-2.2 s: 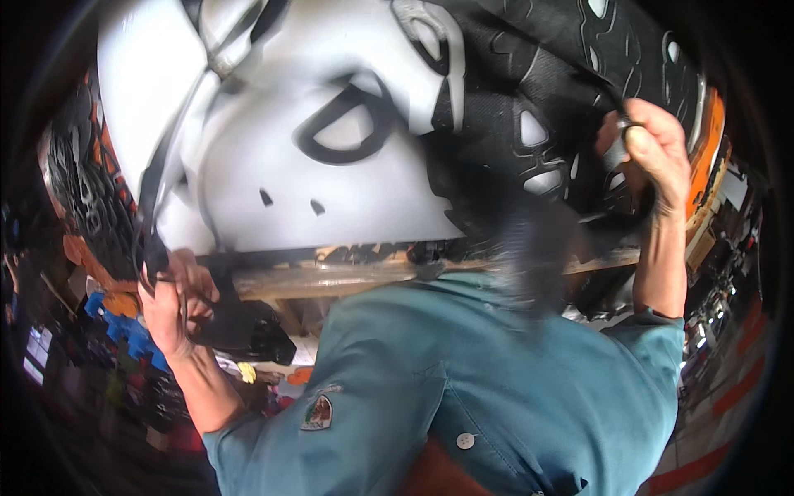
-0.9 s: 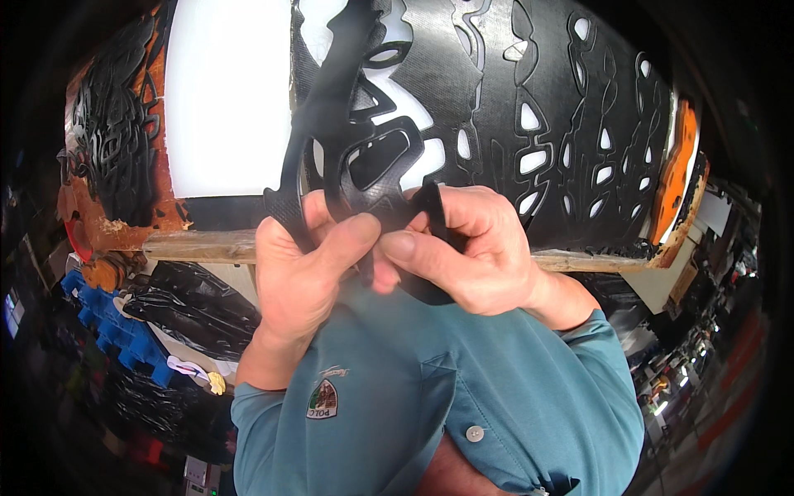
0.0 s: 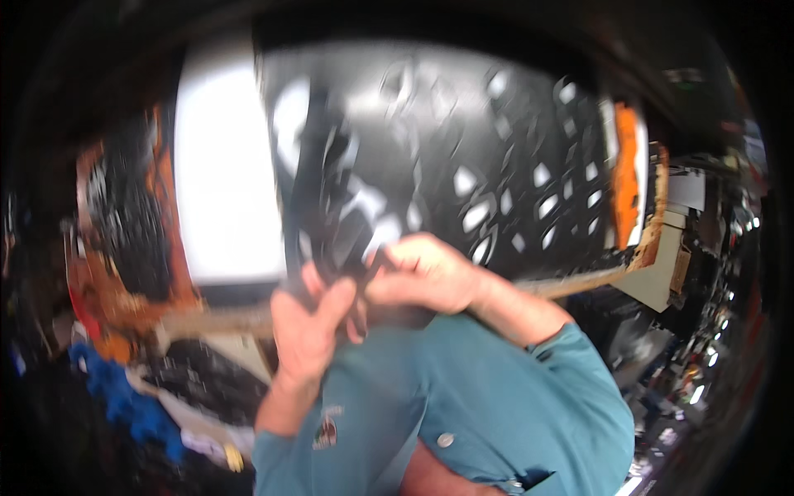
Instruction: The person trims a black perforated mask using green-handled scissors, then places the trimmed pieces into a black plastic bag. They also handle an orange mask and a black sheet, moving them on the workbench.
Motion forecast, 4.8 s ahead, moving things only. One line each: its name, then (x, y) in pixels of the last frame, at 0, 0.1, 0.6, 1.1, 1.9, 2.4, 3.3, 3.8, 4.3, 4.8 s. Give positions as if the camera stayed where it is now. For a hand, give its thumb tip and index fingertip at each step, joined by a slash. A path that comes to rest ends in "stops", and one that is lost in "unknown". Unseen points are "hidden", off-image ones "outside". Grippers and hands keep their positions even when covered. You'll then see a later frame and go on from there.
black perforated mask piece: (337, 217) (332, 195) (328, 187) (338, 211) (353, 211) (355, 214) (365, 222) (370, 212) stops
green-handled scissors: hidden hidden hidden hidden (473, 342) (454, 327) (454, 330) (462, 322) (463, 316) (461, 309)
left hand: (345, 281)/(359, 277) (352, 265)/(360, 274) (355, 252)/(354, 255) (346, 261)/(351, 266) (357, 245)/(364, 237) (371, 252)/(365, 236) (377, 256)/(379, 242) (398, 255)/(390, 215) (396, 249)/(393, 221) (403, 250)/(399, 221)
right hand: (377, 291)/(378, 306) (378, 279)/(381, 271) unknown

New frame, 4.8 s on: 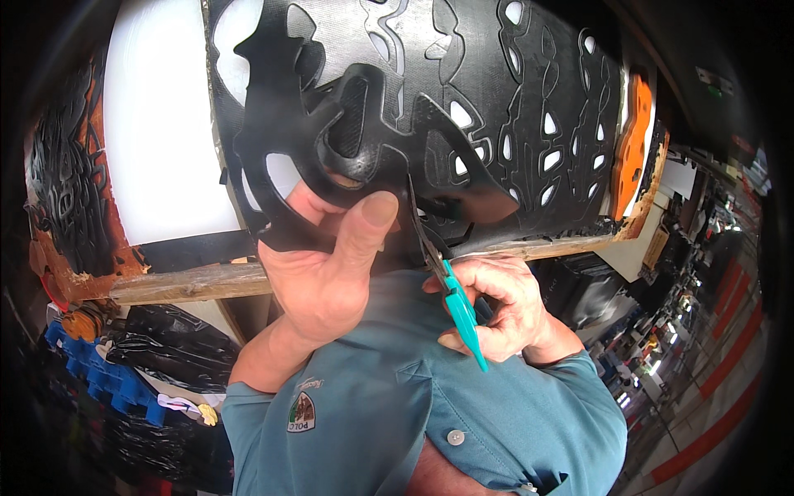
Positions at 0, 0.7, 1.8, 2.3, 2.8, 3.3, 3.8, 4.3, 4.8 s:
black perforated mask piece: (341, 149) (334, 144) (338, 148) (320, 150) (323, 153) (313, 155) (313, 155) (309, 161) (307, 160)
green-handled scissors: (447, 279) (450, 282) (454, 284) (455, 292) (454, 297) (445, 307) stops
left hand: (381, 211)/(377, 167) (379, 222)/(371, 180) (366, 227)/(364, 185) (333, 220)/(351, 156) (315, 239)/(348, 168) (327, 246)/(353, 160) (333, 245)/(352, 171) (325, 248)/(341, 179) (315, 244)/(326, 180)
right hand: (435, 338)/(434, 289) (431, 337)/(436, 295) (447, 343)/(437, 297) (466, 350)/(443, 310) (481, 345)/(436, 322) (457, 355)/(426, 331) (455, 359)/(434, 335) (458, 357)/(431, 335) (465, 356)/(438, 332)

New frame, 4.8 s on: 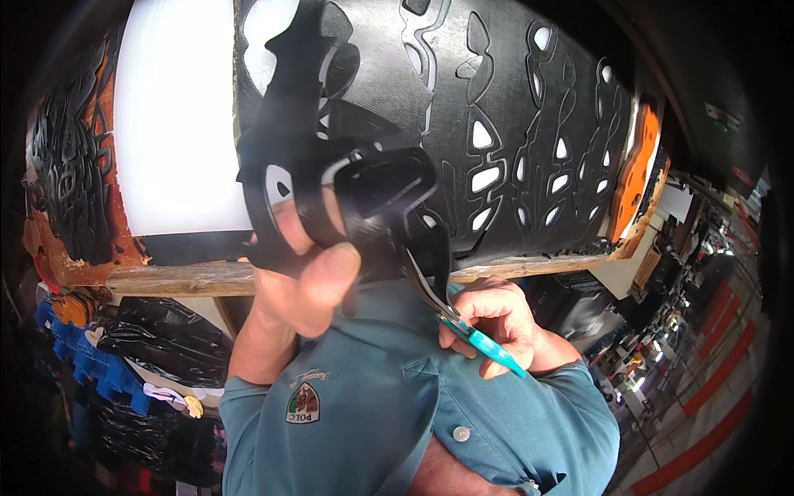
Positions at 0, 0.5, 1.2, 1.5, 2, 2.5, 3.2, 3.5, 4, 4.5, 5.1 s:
black perforated mask piece: (335, 167) (338, 167) (339, 167) (338, 166) (334, 164) (348, 161) (404, 155) (434, 133) (444, 61) (433, 51) (425, 65)
green-handled scissors: (454, 320) (457, 320) (452, 315) (449, 312) (451, 317) (526, 258) (577, 162) (585, 127) (594, 210) (448, 253) (448, 255)
left hand: (342, 255)/(349, 188) (344, 259)/(351, 183) (340, 253)/(354, 189) (347, 256)/(369, 196) (347, 244)/(395, 204) (382, 240)/(394, 201) (320, 269)/(308, 177) (412, 185)/(423, 117) (424, 104)/(412, 47) (403, 101)/(388, 30) (391, 122)/(365, 49)
right hand: (470, 366)/(444, 342) (488, 361)/(446, 344) (483, 357)/(442, 342) (466, 365)/(440, 340) (457, 370)/(437, 337) (455, 346)/(465, 275) (466, 222)/(498, 164) (478, 188)/(516, 121) (506, 288)/(514, 184) (481, 333)/(440, 287) (482, 312)/(434, 284)

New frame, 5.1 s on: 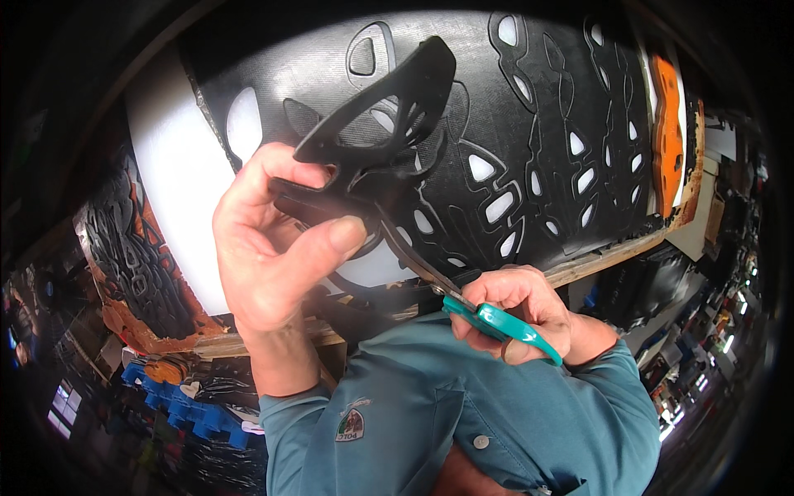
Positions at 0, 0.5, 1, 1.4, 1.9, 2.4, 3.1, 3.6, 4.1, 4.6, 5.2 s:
black perforated mask piece: (366, 161) (357, 172) (350, 171) (355, 186) (364, 186) (368, 194) (373, 196) (371, 202) (375, 196) (374, 178) (366, 192)
green-handled scissors: (462, 303) (454, 304) (459, 293) (474, 276) (474, 296) (464, 293) (464, 289) (462, 294) (461, 290) (550, 162) (469, 176)
left hand: (351, 231)/(311, 170) (335, 257)/(325, 166) (333, 259)/(337, 164) (337, 240)/(328, 181) (346, 224)/(334, 176) (357, 235)/(343, 186) (357, 237)/(345, 197) (358, 247)/(351, 206) (359, 235)/(350, 199) (358, 205)/(349, 186) (277, 149)/(305, 148)
right hand: (498, 351)/(454, 330) (483, 352)/(444, 324) (477, 332)/(457, 306) (481, 336)/(470, 299) (501, 360)/(471, 321) (496, 338)/(465, 319) (479, 326)/(465, 310) (483, 328)/(462, 314) (472, 329)/(455, 309) (461, 233)/(491, 164) (417, 236)/(435, 186)

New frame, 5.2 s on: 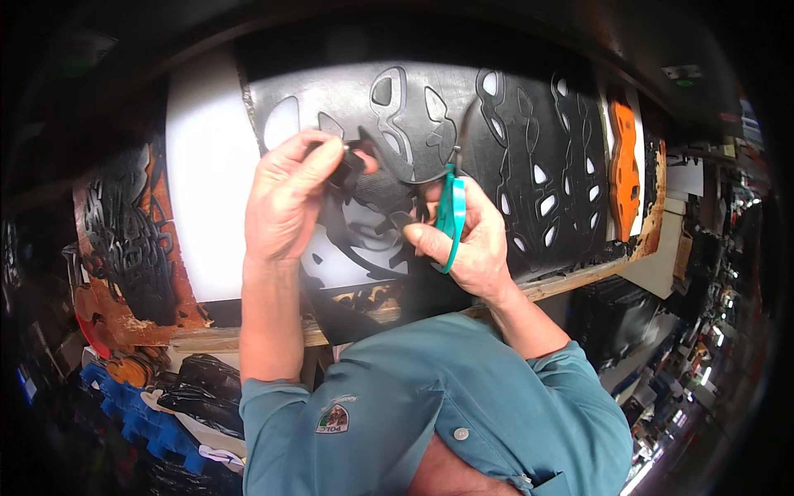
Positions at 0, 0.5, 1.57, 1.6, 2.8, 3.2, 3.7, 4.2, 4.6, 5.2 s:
black perforated mask piece: (378, 186) (336, 152) (281, 274) (282, 277) (346, 231) (407, 225) (661, 100) (728, 175) (443, 222) (427, 239)
green-handled scissors: (454, 186) (498, 171) hidden hidden hidden hidden hidden hidden hidden hidden
large black die-cut sheet: (447, 174) (447, 174) (447, 174) (447, 174) (447, 174) (447, 174) (447, 174) (447, 174) (448, 187) (485, 189)
left hand: (322, 138)/(341, 143) (254, 151)/(294, 123) (195, 304)/(212, 242) (203, 301)/(221, 238) (283, 302)/(306, 281) (316, 242)/(308, 200) (349, 208)/(344, 181) (383, 293)/(381, 265) (413, 295)/(414, 284) (398, 280)/(411, 289)
right hand: (411, 230)/(427, 194) (441, 204)/(459, 177) unknown

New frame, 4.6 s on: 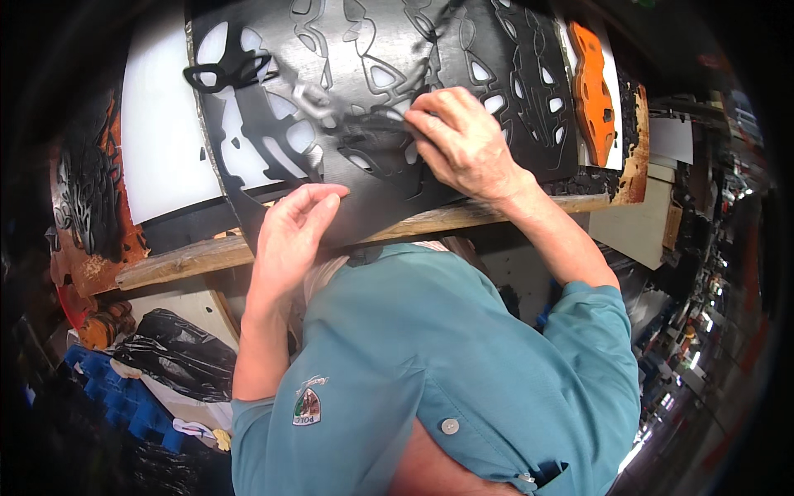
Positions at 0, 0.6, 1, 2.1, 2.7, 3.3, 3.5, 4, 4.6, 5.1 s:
black perforated mask piece: (366, 118) (348, 135) (350, 131) (376, 74) (670, 31) (466, 94) (465, 106) (458, 111) (529, 64) (486, 50)
large black die-cut sheet: (385, 99) (450, 83) (442, 76) (411, 98) (408, 101) (417, 110) (417, 110) (417, 110) (431, 99) (444, 75)
left hand: (336, 201)/(342, 194) (315, 179)/(331, 191) (316, 179)/(335, 192) (381, 115)/(382, 134) (299, 131)/(295, 137) (439, 194)/(436, 194) (452, 172)/(456, 182) (444, 168)/(452, 186) (416, 169)/(416, 167) (526, 100)/(485, 94)
right hand: (424, 136)/(415, 115) (413, 196)/(399, 144) (401, 187)/(396, 133) (419, 112)/(395, 86) (695, 55)/(693, 41) (498, 157)/(496, 131) (487, 172)/(487, 140) (488, 184)/(490, 136) (580, 86)/(555, 80) (527, 83)/(499, 84)

